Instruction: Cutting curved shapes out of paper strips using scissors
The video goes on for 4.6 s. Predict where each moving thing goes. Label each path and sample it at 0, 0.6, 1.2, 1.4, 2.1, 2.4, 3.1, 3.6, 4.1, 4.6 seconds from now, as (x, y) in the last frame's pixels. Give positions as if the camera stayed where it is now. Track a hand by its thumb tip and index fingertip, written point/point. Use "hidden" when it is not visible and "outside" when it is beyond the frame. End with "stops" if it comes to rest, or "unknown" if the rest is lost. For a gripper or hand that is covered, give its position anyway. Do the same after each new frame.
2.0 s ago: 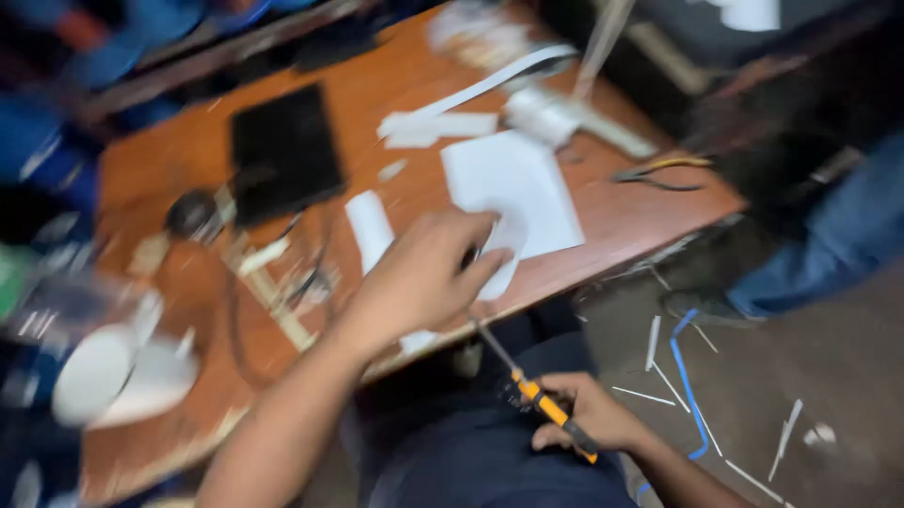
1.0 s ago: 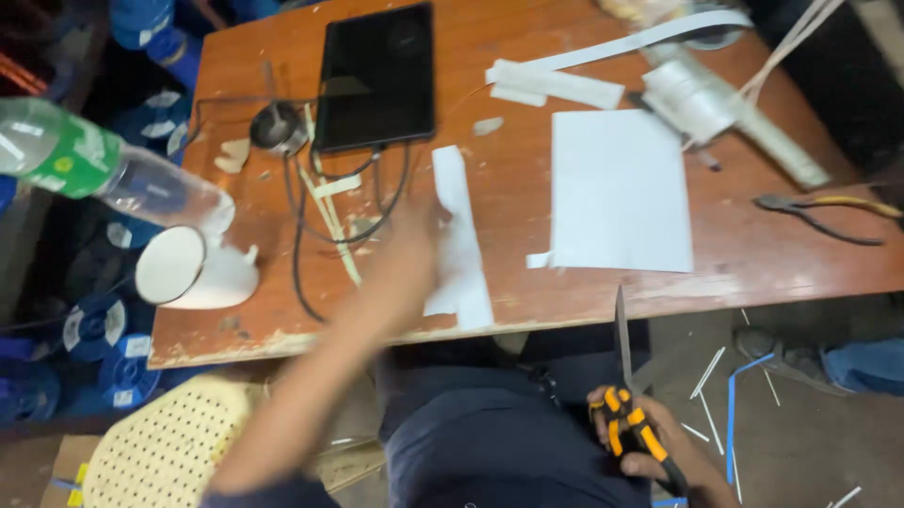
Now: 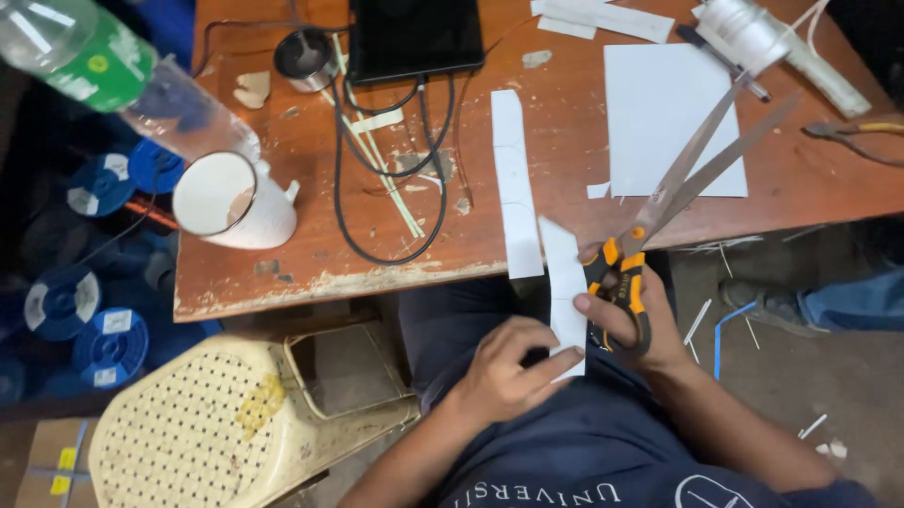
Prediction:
orange and black scissors: (638, 234) (589, 292) (580, 285) (585, 292) (585, 292) (584, 292) (581, 287) (579, 297) (580, 305) (576, 310)
white paper strip with drawn curves: (565, 296) (533, 282) (548, 288) (556, 291) (557, 295) (555, 297) (540, 300) (521, 309) (502, 315) (481, 321)
left hand: (573, 365)/(576, 353) (532, 257)/(532, 248) (551, 258)/(551, 250) (556, 258)/(557, 247) (552, 258)/(554, 251) (552, 257)/(554, 253) (544, 265)/(548, 255) (534, 273)/(543, 262) (521, 283)/(530, 273) (510, 286)/(522, 278)
right hand: (578, 301)/(586, 261) (577, 374)/(567, 308) (573, 371)/(566, 319) (571, 364)/(566, 308) (574, 370)/(564, 310) (571, 365)/(564, 313) (573, 363)/(567, 312) (577, 370)/(568, 316) (578, 378)/(568, 324) (580, 382)/(569, 330)

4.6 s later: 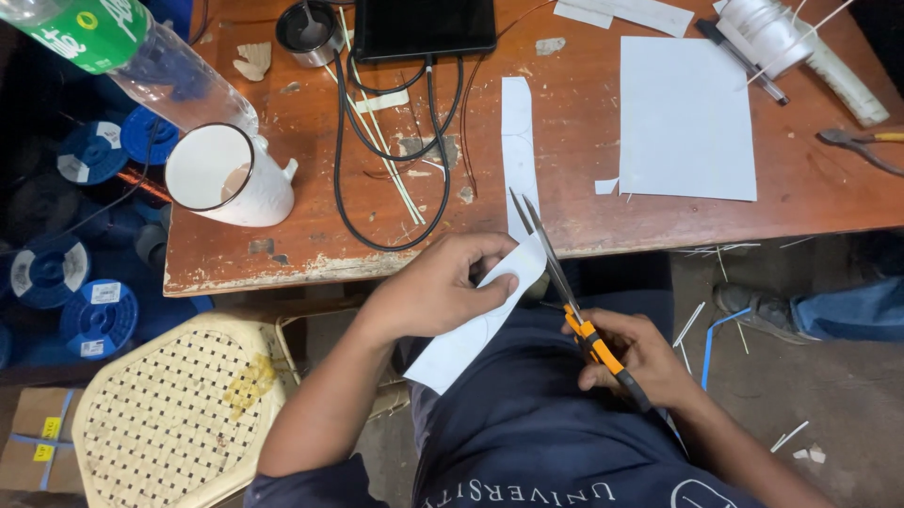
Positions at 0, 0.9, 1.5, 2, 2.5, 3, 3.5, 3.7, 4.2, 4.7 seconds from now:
orange and black scissors: (573, 308) (569, 315) (669, 275) (697, 218) (610, 283) (596, 285) stops
white paper strip with drawn curves: (480, 317) (456, 319) (540, 240) (534, 264) (497, 258) (507, 265) stops
left hand: (510, 281)/(522, 274) (495, 284)/(505, 279) (502, 220)/(486, 222) (523, 270)/(523, 217) (551, 236)/(532, 230) (572, 243)/(548, 234) (571, 241)/(548, 233) (569, 242)/(547, 234) (566, 245)/(546, 234) (579, 256)/(558, 236)
right hand: (573, 381)/(565, 327) (567, 388)/(559, 333) (598, 332)/(615, 274) (614, 269)/(644, 216) (597, 375)/(583, 294) (580, 373)/(576, 305) (580, 363)/(579, 303) (582, 364)/(582, 304) (589, 372)/(583, 302) (593, 379)/(582, 298)

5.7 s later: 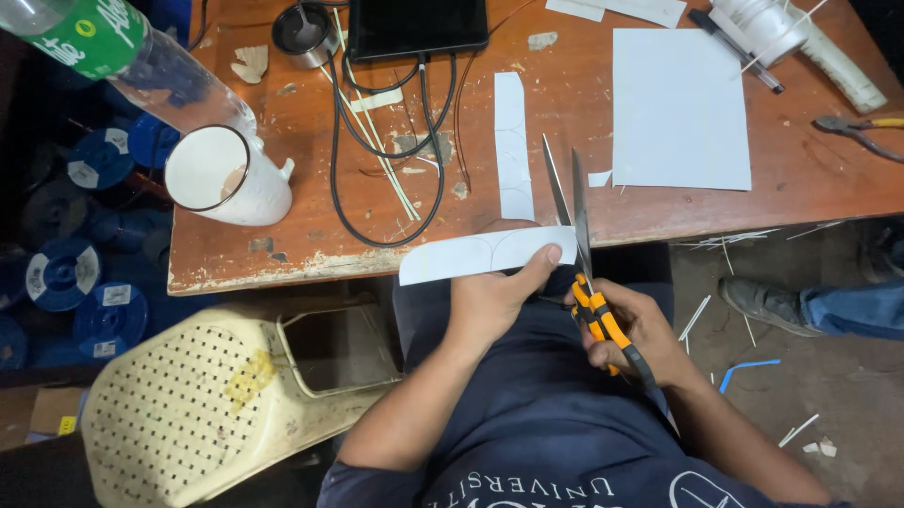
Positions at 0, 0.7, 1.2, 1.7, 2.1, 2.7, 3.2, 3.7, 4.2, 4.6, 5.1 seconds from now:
white paper strip with drawn curves: (489, 254) (483, 230) (487, 242) (483, 232) (483, 216) (493, 194) (489, 201) (538, 193) (559, 206) stops
left hand: (555, 251)/(537, 234) (553, 251)/(535, 244) (559, 256)/(538, 237) (549, 253)/(533, 246) (543, 253)/(530, 251) (540, 247)/(529, 240) (535, 245)/(523, 243) (518, 232)/(520, 250) (545, 240)/(546, 245) stops
right hand: (585, 360)/(568, 304) (584, 371)/(574, 301) (587, 373)/(572, 303) (585, 367)/(578, 307) (586, 367)/(579, 303) (581, 366)/(573, 304) (580, 360)/(578, 305) (593, 391)/(573, 311) (572, 370)/(559, 300) (572, 375)/(558, 299) (569, 360)/(559, 302)

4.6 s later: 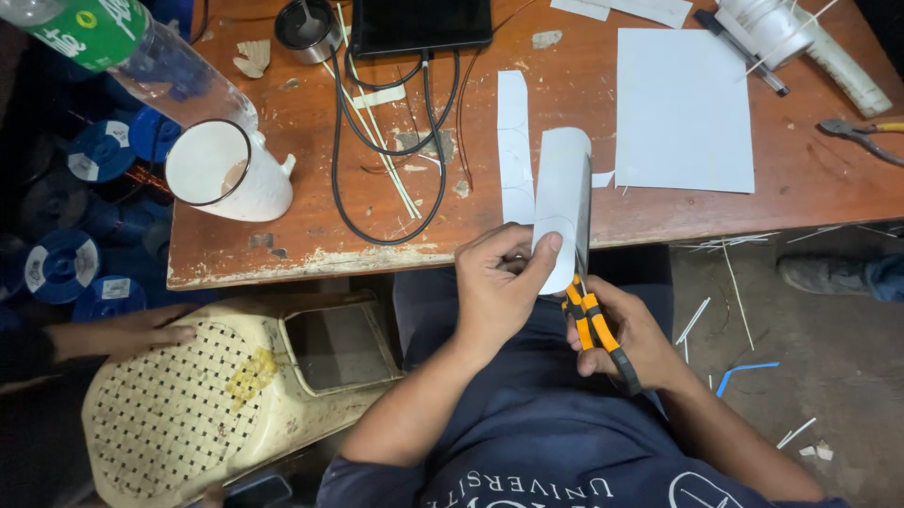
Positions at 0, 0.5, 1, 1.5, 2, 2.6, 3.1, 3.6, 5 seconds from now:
white paper strip with drawn curves: (561, 207) (560, 206) (556, 206) (554, 206) (553, 211) (551, 219) (553, 223) (552, 225) (582, 225)
left hand: (550, 237)/(551, 245) (553, 236)/(554, 246) (547, 236)/(548, 246) (544, 237)/(544, 247) (533, 242)/(532, 253) (528, 252)/(529, 259) (527, 257)/(524, 262) (514, 254)/(515, 258) (522, 241)/(508, 253)
right hand: (573, 375)/(560, 299) (571, 360)/(562, 301) (569, 364)/(560, 306) (569, 355)/(561, 293) (570, 357)/(563, 299) (574, 364)/(567, 309) (571, 363)/(564, 306) (572, 362)/(564, 309) (563, 347)/(554, 286)

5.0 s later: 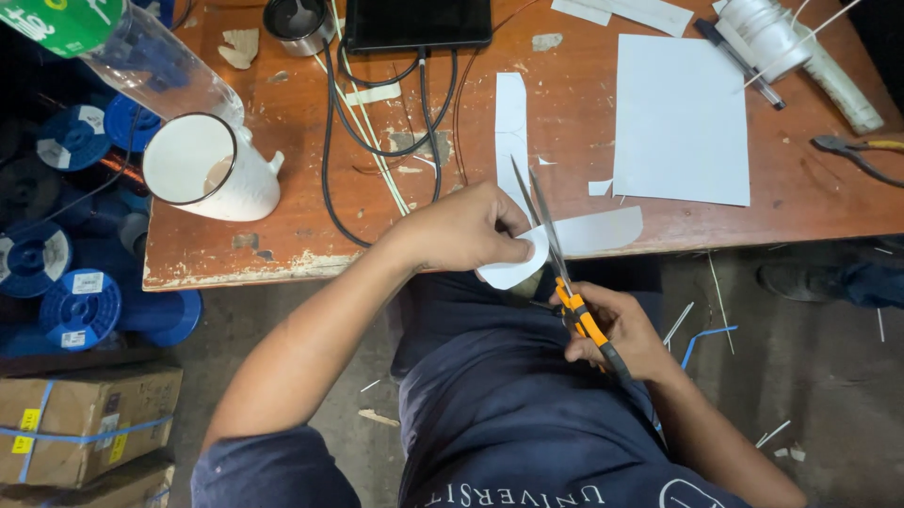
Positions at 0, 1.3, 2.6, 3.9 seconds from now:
orange and black scissors: (566, 288) (646, 269) (684, 323) (609, 294)
white paper strip with drawn curves: (586, 233) hidden hidden (544, 230)
rounded white paper cutout: (514, 262) (616, 131) hidden hidden
left hand: (523, 247)/(509, 259) (620, 115)/(631, 93) (506, 312)/(502, 277) (541, 237)/(501, 199)
right hand: (562, 355)/(553, 293) (625, 325)/(616, 273) (684, 378)/(643, 328) (601, 380)/(577, 296)

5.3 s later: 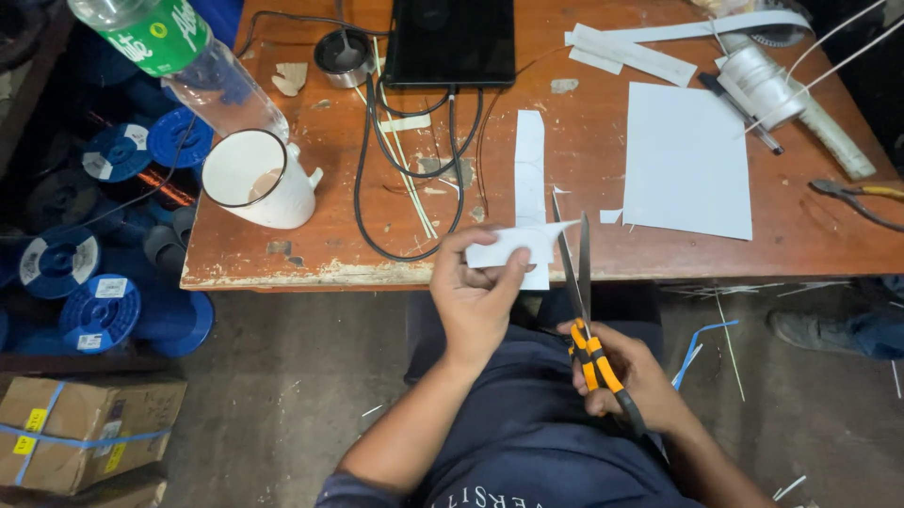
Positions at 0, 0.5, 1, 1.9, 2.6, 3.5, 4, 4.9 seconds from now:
orange and black scissors: (583, 327) (577, 304) (579, 303) (575, 310) (576, 312) (575, 316) stops
white paper strip with drawn curves: (516, 244) (540, 259) (539, 259) (531, 255) (528, 249) (525, 243) stops
left hand: (522, 254)/(494, 242) (552, 263)/(544, 254) (550, 263)/(537, 256) (535, 262)/(519, 255) (532, 259)/(514, 247) (525, 256)/(514, 234) (525, 253)/(518, 228) (521, 250)/(519, 226)
right hand: (581, 402)/(562, 331) (565, 391)/(555, 309) (564, 383)/(554, 310) (565, 379)/(559, 313) (565, 381)/(559, 323) (562, 380)/(560, 331) (562, 379)/(558, 334) (556, 377)/(555, 337)

